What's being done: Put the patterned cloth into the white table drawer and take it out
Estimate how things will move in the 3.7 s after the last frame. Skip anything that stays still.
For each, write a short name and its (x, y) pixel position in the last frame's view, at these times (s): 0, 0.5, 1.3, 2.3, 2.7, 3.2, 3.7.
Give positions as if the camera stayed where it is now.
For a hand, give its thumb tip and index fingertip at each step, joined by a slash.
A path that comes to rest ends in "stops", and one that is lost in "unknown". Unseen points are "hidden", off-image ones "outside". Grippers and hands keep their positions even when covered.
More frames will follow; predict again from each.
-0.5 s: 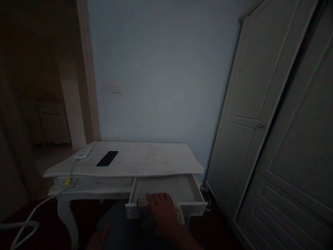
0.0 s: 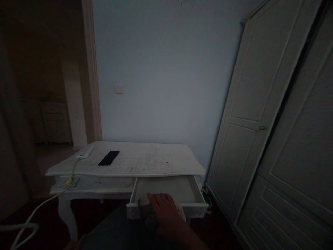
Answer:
gray patterned cloth: (152, 211) (149, 203) (145, 208) (163, 202) (201, 195) (196, 201) (188, 217)
right hand: (157, 229)/(148, 194) (130, 223)/(129, 196) (147, 211)/(145, 195) (161, 225)/(154, 197) (198, 196)/(201, 182) (200, 207)/(196, 192) (190, 219)/(183, 214)

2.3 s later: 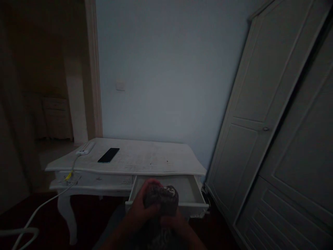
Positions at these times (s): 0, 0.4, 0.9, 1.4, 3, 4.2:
gray patterned cloth: (162, 201) (202, 195) (195, 201) (187, 217) (177, 203) (143, 208)
left hand: (160, 204)/(158, 184) (157, 216)/(158, 202) (158, 202)/(156, 201) (159, 200)/(157, 199) (159, 196)/(157, 197) (155, 185)/(149, 202)
right hand: (160, 225)/(154, 195) (198, 196)/(201, 182) (200, 207)/(196, 192) (189, 219)/(182, 214) (179, 204)/(180, 198) (142, 207)/(143, 204)

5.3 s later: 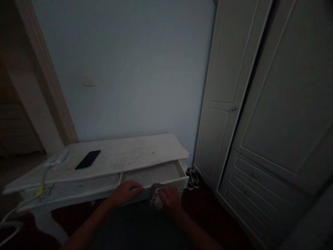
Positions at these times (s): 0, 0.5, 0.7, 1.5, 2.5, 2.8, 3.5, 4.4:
gray patterned cloth: (157, 197) (167, 193) (161, 199) (184, 192) (128, 190) (150, 179) (129, 193) (136, 202)
left hand: (143, 189)/(143, 192) (142, 191)/(142, 190) (143, 188)/(142, 191) (141, 190)/(142, 189) (120, 196)/(114, 188) (123, 195)/(116, 192) (116, 201)/(115, 199) (129, 187)/(131, 189)
right hand: (164, 194)/(162, 193) (172, 194)/(170, 190) (164, 196)/(163, 196) (183, 192)/(181, 186) (120, 202)/(125, 184) (151, 189)/(152, 179) (121, 209)/(120, 202) (119, 215)/(118, 212)

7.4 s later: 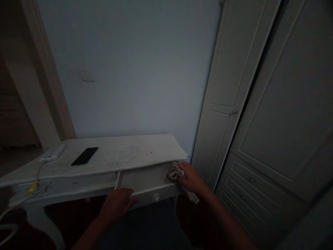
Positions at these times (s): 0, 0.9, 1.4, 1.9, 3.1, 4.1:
gray patterned cloth: (177, 174) (167, 177) (131, 183) (141, 199) (150, 195) (149, 197)
white table drawer: (150, 183) (152, 191) stops
left hand: (134, 198)/(133, 195) (132, 222)/(134, 218) (132, 221)/(133, 218) (132, 221)/(135, 215) stops
right hand: (178, 177)/(175, 169) (168, 180)/(164, 175) (129, 188)/(129, 177) (146, 211)/(143, 207) (154, 203)/(151, 183) (156, 207)/(148, 188)

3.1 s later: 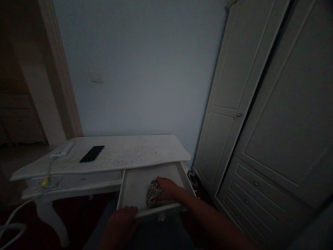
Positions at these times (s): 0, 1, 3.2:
gray patterned cloth: (154, 194) (152, 197) (132, 181)
right hand: (157, 203)/(155, 182) (159, 207)/(151, 188) (133, 185)/(133, 176)

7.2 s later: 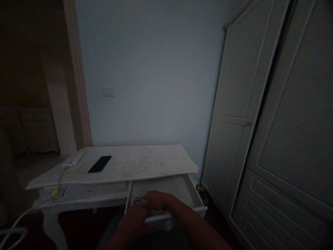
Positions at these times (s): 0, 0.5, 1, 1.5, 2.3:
left hand: (149, 228)/(152, 212) (150, 209)/(149, 208) (147, 209)/(146, 211) (146, 213)/(146, 210) (151, 230)/(159, 212)
right hand: (145, 211)/(144, 209) (150, 215)/(145, 203) (148, 214)/(145, 204) (146, 210)/(143, 205) (146, 216)/(141, 206)

